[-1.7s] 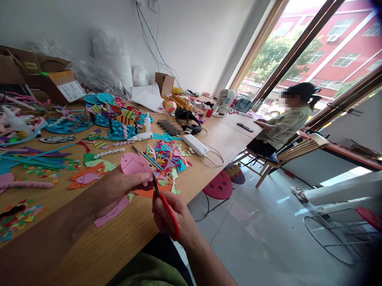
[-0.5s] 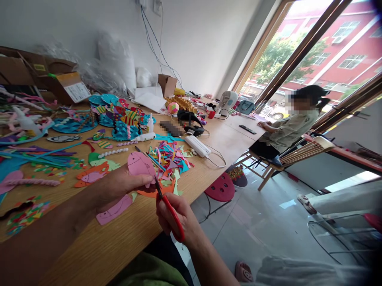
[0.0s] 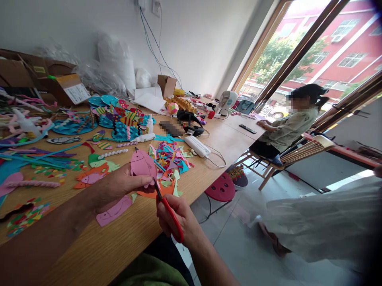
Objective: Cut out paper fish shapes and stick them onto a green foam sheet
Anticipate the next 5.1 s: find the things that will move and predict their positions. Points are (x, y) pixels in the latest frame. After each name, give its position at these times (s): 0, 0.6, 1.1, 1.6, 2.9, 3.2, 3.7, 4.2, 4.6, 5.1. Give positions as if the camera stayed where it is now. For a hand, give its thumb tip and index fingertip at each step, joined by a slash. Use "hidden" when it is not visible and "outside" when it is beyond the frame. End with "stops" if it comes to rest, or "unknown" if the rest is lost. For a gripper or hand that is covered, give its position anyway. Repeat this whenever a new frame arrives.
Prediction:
left hand: (158, 180)/(157, 183) (158, 178)/(157, 182) (160, 180)/(157, 181) (157, 179)/(157, 181) (155, 181)/(153, 182) (153, 176)/(148, 181) (156, 178)/(151, 180) (159, 177)/(151, 182) (160, 177)/(148, 186) (158, 177)/(148, 187)
right hand: (155, 200)/(161, 217) (156, 199)/(162, 215) (156, 199)/(162, 216) (155, 201)/(164, 216) (155, 204)/(169, 215) (153, 204)/(167, 215) (153, 195)/(155, 212) stops

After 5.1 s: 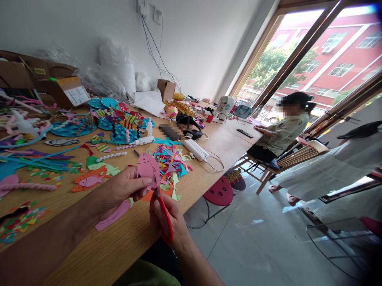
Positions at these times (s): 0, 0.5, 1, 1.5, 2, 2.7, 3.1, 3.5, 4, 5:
pink paper fish cutout: (148, 169) (148, 169) (148, 171) (148, 171) (148, 172) (146, 175) (146, 178) (153, 184) (155, 184) (157, 185)
left hand: (157, 180)/(146, 191) (159, 182)/(148, 191) (158, 180)/(147, 193) (157, 180)/(148, 192) (158, 180)/(149, 193) (156, 178)/(146, 189) (154, 171)/(151, 175) (156, 178)/(149, 178) (161, 179)/(149, 186) (160, 180)/(151, 186)
right hand: (154, 197)/(154, 214) (155, 199)/(155, 214) (154, 197)/(153, 212) (155, 198)/(154, 213) (154, 197)/(155, 214) (148, 202)/(155, 216) (148, 204)/(155, 217) (158, 196)/(153, 215) (158, 198)/(150, 216) (157, 199)/(151, 217)

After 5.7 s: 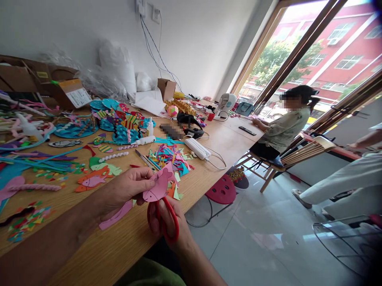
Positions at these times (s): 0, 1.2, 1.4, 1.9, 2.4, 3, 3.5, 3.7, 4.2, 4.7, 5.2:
red-handled scissors: (163, 211) (165, 210) (166, 210) (166, 213) (167, 217) (166, 206) (168, 199) (170, 199) (171, 173) (162, 170) (159, 173)
pink paper fish cutout: (158, 185) (157, 187) (156, 188) (154, 192) (150, 197) (153, 184) (154, 177) (153, 174) (145, 182) (141, 174) (135, 176)
left hand: (163, 182)/(152, 187) (163, 178)/(152, 189) (165, 178)/(152, 191) (159, 183)/(150, 190) (154, 191)/(141, 197) (149, 184)/(148, 182) (152, 173)/(156, 171) (153, 172)/(156, 170) (144, 177)/(150, 175) (151, 166)/(147, 172) (146, 173)/(145, 174)
right hand: (158, 198)/(153, 217) (158, 197)/(154, 215) (158, 198)/(153, 215) (158, 201)/(156, 218) (155, 210)/(161, 227) (157, 194)/(165, 213) (161, 187)/(162, 206) (165, 190)/(163, 210) (154, 179)/(161, 174) (146, 176)/(154, 171) (143, 174)/(150, 172)

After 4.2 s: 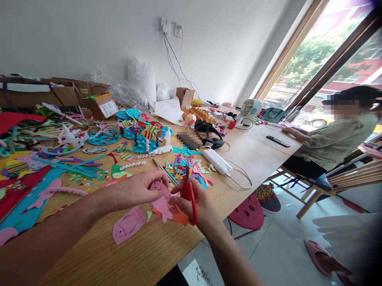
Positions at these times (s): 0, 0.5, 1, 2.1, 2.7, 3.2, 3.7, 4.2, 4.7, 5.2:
red-handled scissors: (189, 194) (179, 188) (175, 191) (165, 217) (163, 214) (162, 212) (164, 212) (165, 215) (168, 219) (168, 220)
pink paper fish cutout: (161, 200) (157, 191) (151, 192) (148, 183) (148, 183) (148, 183) (149, 184) (150, 185) (150, 188) (149, 189)
left hand: (160, 195)/(167, 193) (168, 184)/(164, 188) (163, 191)/(161, 190) (160, 179)/(158, 184) (159, 179)/(156, 184) (162, 180)/(158, 183) (161, 179)/(160, 183) (160, 181)/(161, 185) (163, 186)/(163, 189) (164, 190)/(157, 196)
right hand: (171, 199)/(177, 193) (163, 194)/(170, 189) (159, 192)/(167, 190) (154, 204)/(156, 223) (155, 202)/(154, 223) (154, 200)/(154, 221) (155, 200)/(156, 222) (156, 203)/(158, 224) (156, 210)/(162, 228) (156, 215)/(165, 229)

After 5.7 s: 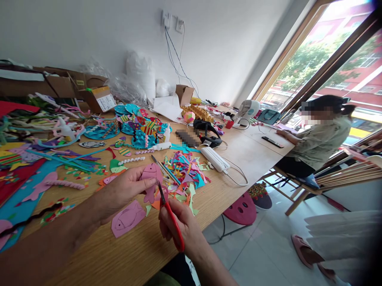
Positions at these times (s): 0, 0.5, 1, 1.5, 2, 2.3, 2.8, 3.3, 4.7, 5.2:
pink paper fish cutout: (153, 181) (155, 180) (155, 179) (153, 181) (152, 183) (152, 185) (152, 185) (153, 186) (157, 190) (157, 191)
left hand: (166, 180)/(162, 184) (166, 176)/(165, 178) (165, 176)/(165, 179) (165, 180)/(163, 182) (165, 185)/(164, 186) (165, 188)/(164, 191) (162, 185)/(159, 188) (165, 185)/(161, 187) stops

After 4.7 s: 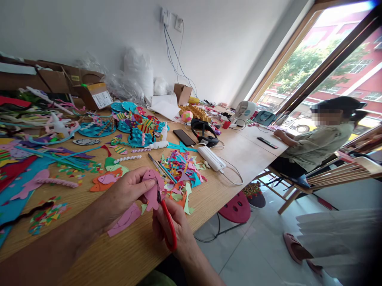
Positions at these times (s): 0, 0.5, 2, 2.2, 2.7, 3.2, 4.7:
pink paper fish cutout: (152, 188) (152, 189) (152, 194) (152, 195) (151, 198) (151, 201) (142, 212)
left hand: (162, 181)/(160, 184) (161, 181)/(158, 186) (163, 182)/(158, 191) (163, 182)/(158, 191) (163, 184)/(159, 192) (164, 184)/(159, 194) (162, 191)/(153, 200)
right hand: (157, 200)/(153, 222) (154, 203)/(157, 220) (156, 201)/(156, 220) (156, 203)/(156, 223) (151, 204)/(158, 223) (156, 205)/(159, 224) (152, 211)/(159, 228)

